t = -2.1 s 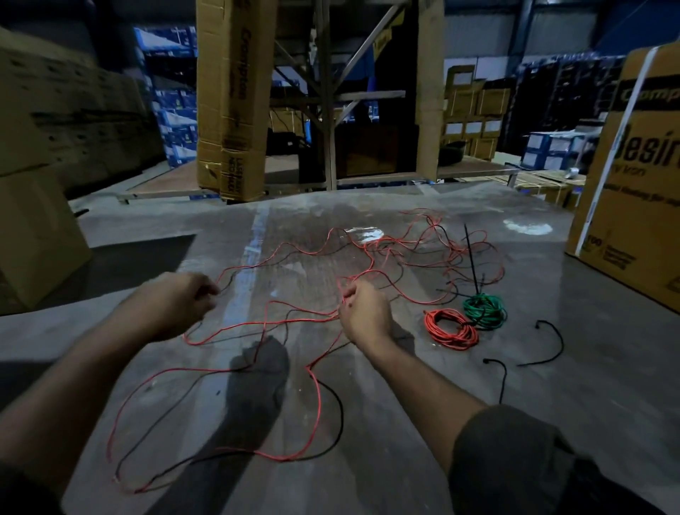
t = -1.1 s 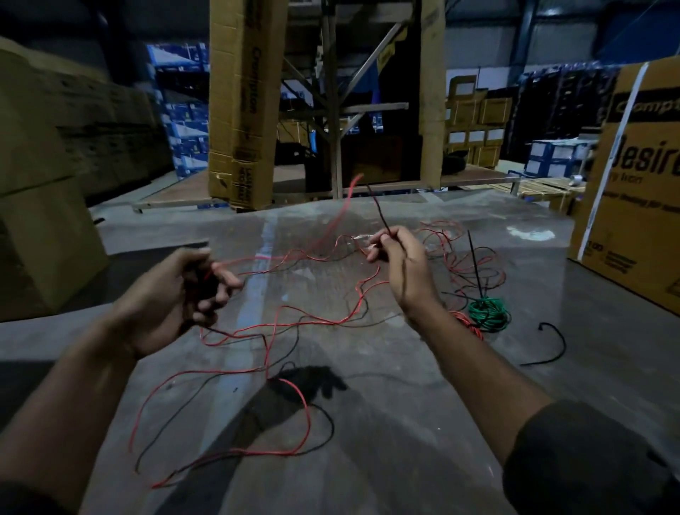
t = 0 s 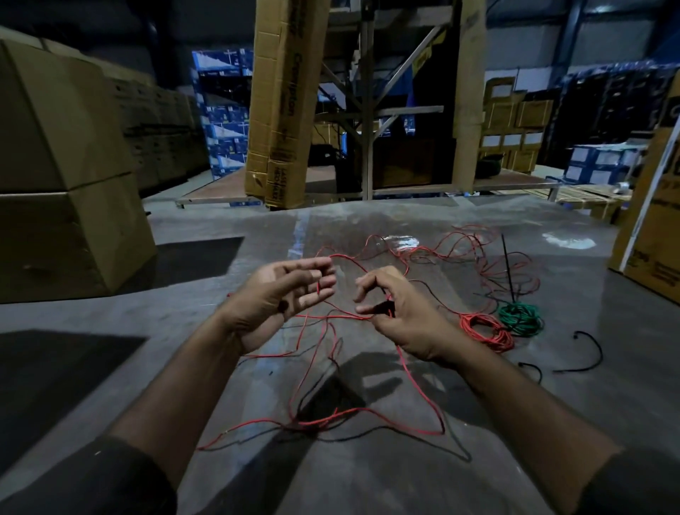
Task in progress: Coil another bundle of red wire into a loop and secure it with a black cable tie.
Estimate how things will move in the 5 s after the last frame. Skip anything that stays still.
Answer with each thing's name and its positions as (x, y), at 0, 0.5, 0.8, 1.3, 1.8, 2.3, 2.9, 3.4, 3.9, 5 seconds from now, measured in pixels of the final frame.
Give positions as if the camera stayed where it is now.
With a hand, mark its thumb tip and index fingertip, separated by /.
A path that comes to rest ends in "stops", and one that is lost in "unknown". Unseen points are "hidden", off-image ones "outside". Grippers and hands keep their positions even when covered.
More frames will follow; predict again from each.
long red wire: (345, 319) (354, 311) (341, 294) (355, 305) (349, 286) (361, 296) (318, 259) (303, 265) (304, 257) (351, 280)
left hand: (320, 277)/(331, 263) (330, 273)/(344, 298) (300, 221)/(332, 210) (346, 276)/(363, 294) (331, 256)/(369, 259) (351, 273)/(384, 284) (278, 212)/(303, 190) (264, 213)/(292, 205) (268, 209)/(268, 211) (336, 248)/(327, 257)
right hand: (375, 316)/(359, 302) (399, 278)/(396, 268) (371, 305)/(368, 337) (385, 292)/(369, 300) (388, 268)/(377, 278) (390, 272)/(391, 282) (364, 332)/(366, 349) (366, 353)/(353, 348) (363, 375)/(349, 363) (383, 275)/(371, 309)

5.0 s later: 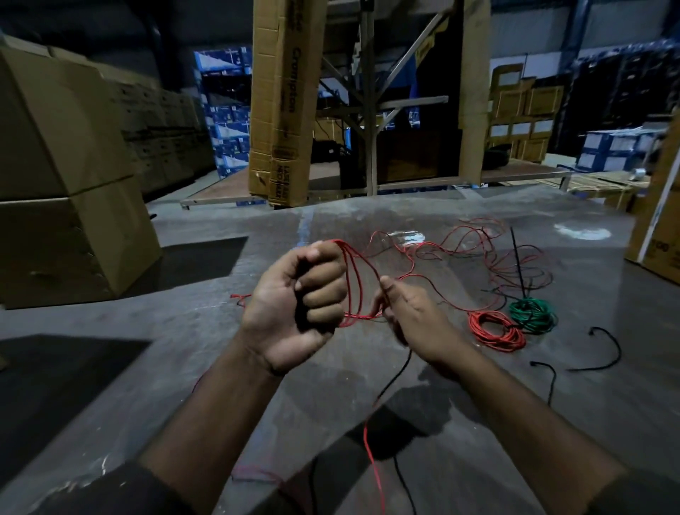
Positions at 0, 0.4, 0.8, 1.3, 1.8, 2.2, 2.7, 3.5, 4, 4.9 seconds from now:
long red wire: (351, 281) (287, 232) (291, 256) (360, 295) (285, 238) (279, 250) (356, 299) (285, 259) (289, 246) (319, 267)
left hand: (333, 249)/(323, 258) (246, 187)/(255, 171) (299, 237)/(327, 257) (353, 265)/(395, 272) (253, 201)/(275, 178) (280, 233)/(302, 227) (343, 270)/(372, 287) (257, 230)/(256, 224) (300, 232)/(321, 245) (294, 232)/(298, 241)
right hand: (385, 275)/(374, 310) (364, 343)/(368, 352) (364, 315)/(349, 312) (397, 244)/(401, 271) (369, 344)/(378, 355) (353, 329)/(346, 341) (392, 258)/(390, 275) (419, 274)/(409, 288) (359, 339)/(358, 332) (403, 283)/(425, 302)

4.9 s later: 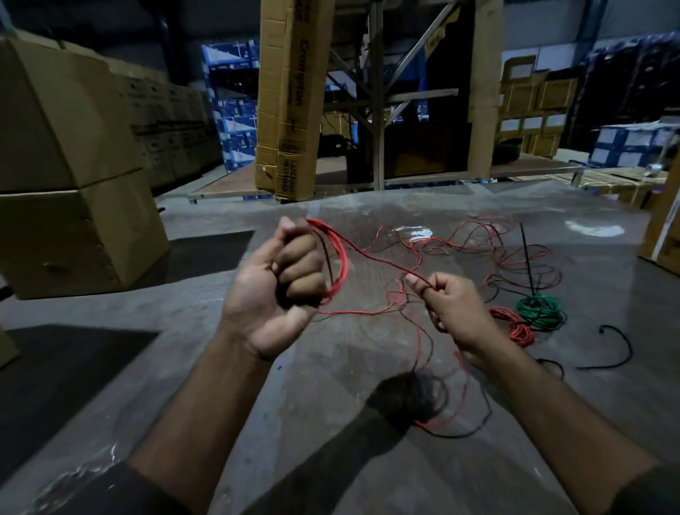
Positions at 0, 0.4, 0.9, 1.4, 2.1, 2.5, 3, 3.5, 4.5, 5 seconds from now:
long red wire: (324, 260) (280, 232) (350, 286) (328, 266) (297, 247) (352, 305) (274, 239) (321, 276) (309, 250) (361, 305)
left hand: (300, 224)/(304, 233) (248, 198)/(283, 183) (349, 254)/(357, 297) (308, 232)/(309, 240) (318, 235)/(329, 255) (343, 260)/(364, 290) (248, 212)/(249, 205) (323, 261)/(339, 282) (299, 218)/(331, 237) (359, 268)/(363, 303)
right hand: (409, 277)/(431, 297) (348, 387)/(365, 377) (385, 267)/(384, 279) (383, 287)/(394, 298) (368, 299)/(350, 281) (381, 263)/(389, 275) (368, 341)/(365, 321) (360, 284)/(361, 288) (358, 348)/(368, 354) (387, 271)/(401, 281)

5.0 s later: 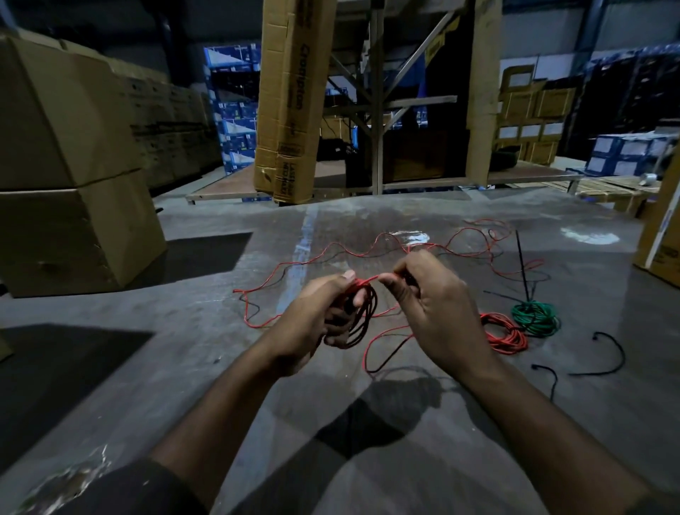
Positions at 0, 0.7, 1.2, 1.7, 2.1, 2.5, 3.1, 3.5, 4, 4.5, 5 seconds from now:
long red wire: (356, 308) (331, 280) (313, 251) (308, 265) (353, 310) (335, 283) (295, 261) (353, 305) (343, 292) (300, 262) (312, 289)
left hand: (354, 271)/(358, 306) (312, 252)/(310, 260) (285, 218)/(301, 217) (339, 261)/(348, 279) (357, 276)/(365, 309) (309, 246)/(323, 257) (311, 247)/(332, 259) (351, 276)/(359, 312) (322, 254)/(355, 256) (272, 227)/(304, 222) (335, 277)/(345, 296)
right hand: (383, 274)/(396, 284) (386, 283)/(386, 307) (376, 327)/(369, 345) (373, 316)/(372, 333) (391, 263)/(389, 278) (386, 282)/(388, 296) (350, 354)/(370, 363) (381, 264)/(382, 271) (374, 277)/(372, 307) (344, 362)/(357, 381) (379, 286)/(375, 296)

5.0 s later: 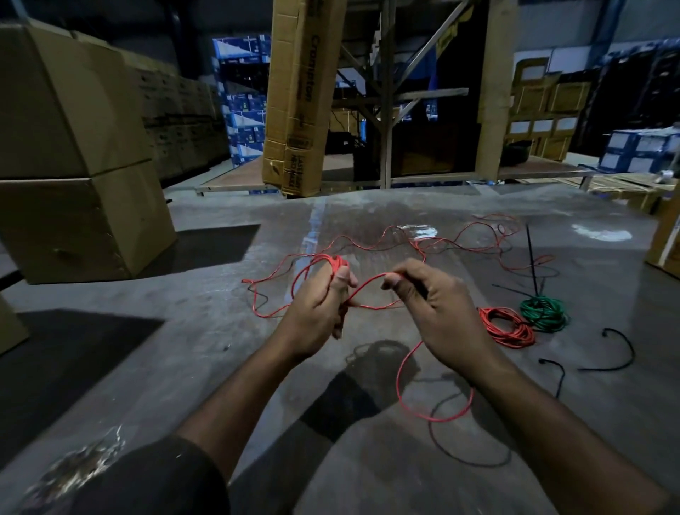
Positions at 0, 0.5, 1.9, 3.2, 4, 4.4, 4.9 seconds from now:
long red wire: (322, 278) (359, 289) (372, 298) (383, 306) (390, 313) (380, 300) (390, 315)
left hand: (344, 267)/(353, 286) (350, 255)/(375, 262) (364, 254)/(356, 286) (384, 288)/(363, 282) (380, 276)/(373, 308) (354, 270)/(352, 301) (363, 282)/(358, 313)
right hand: (388, 276)/(384, 286) (386, 296)/(382, 307) (400, 261)/(398, 274) (400, 266)/(375, 293) (402, 276)/(400, 286) (411, 293)/(404, 290) (416, 299)/(409, 292)

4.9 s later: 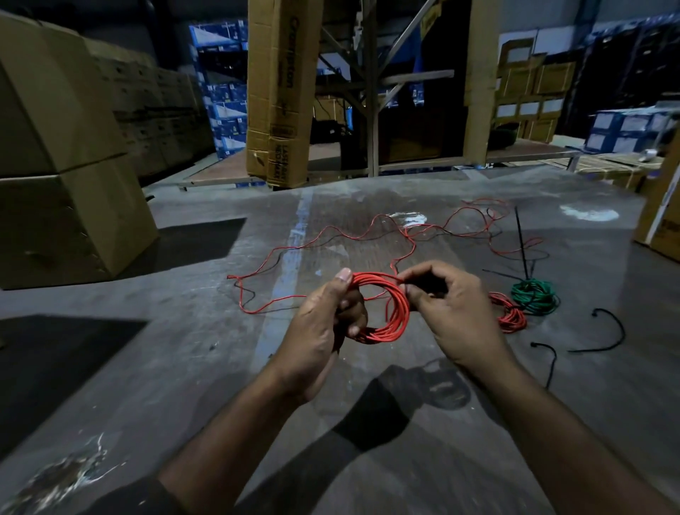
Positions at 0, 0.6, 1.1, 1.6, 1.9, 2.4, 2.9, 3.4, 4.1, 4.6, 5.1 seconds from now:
long red wire: (377, 307) (371, 299) (385, 295) (385, 298) (387, 292) (363, 278) (360, 293) (371, 293) (378, 304) (386, 322) (390, 325)
left hand: (348, 273)/(344, 306) (347, 269)/(355, 301) (359, 263)/(368, 295) (364, 263)/(373, 296) (358, 262)/(368, 293) (332, 251)/(341, 281) (328, 265)/(331, 297) (343, 267)/(353, 298) (344, 275)/(364, 301) (365, 294)/(381, 324) (373, 311)/(368, 304)
right hand: (405, 289)/(397, 282) (386, 305)/(390, 284) (396, 288)/(407, 266) (397, 286)/(390, 283) (375, 315)/(383, 274) (390, 289)/(407, 312) (401, 286)/(405, 285) (401, 286)/(381, 288) (384, 298)/(372, 302) (406, 310)/(410, 309) (411, 311)/(411, 310)

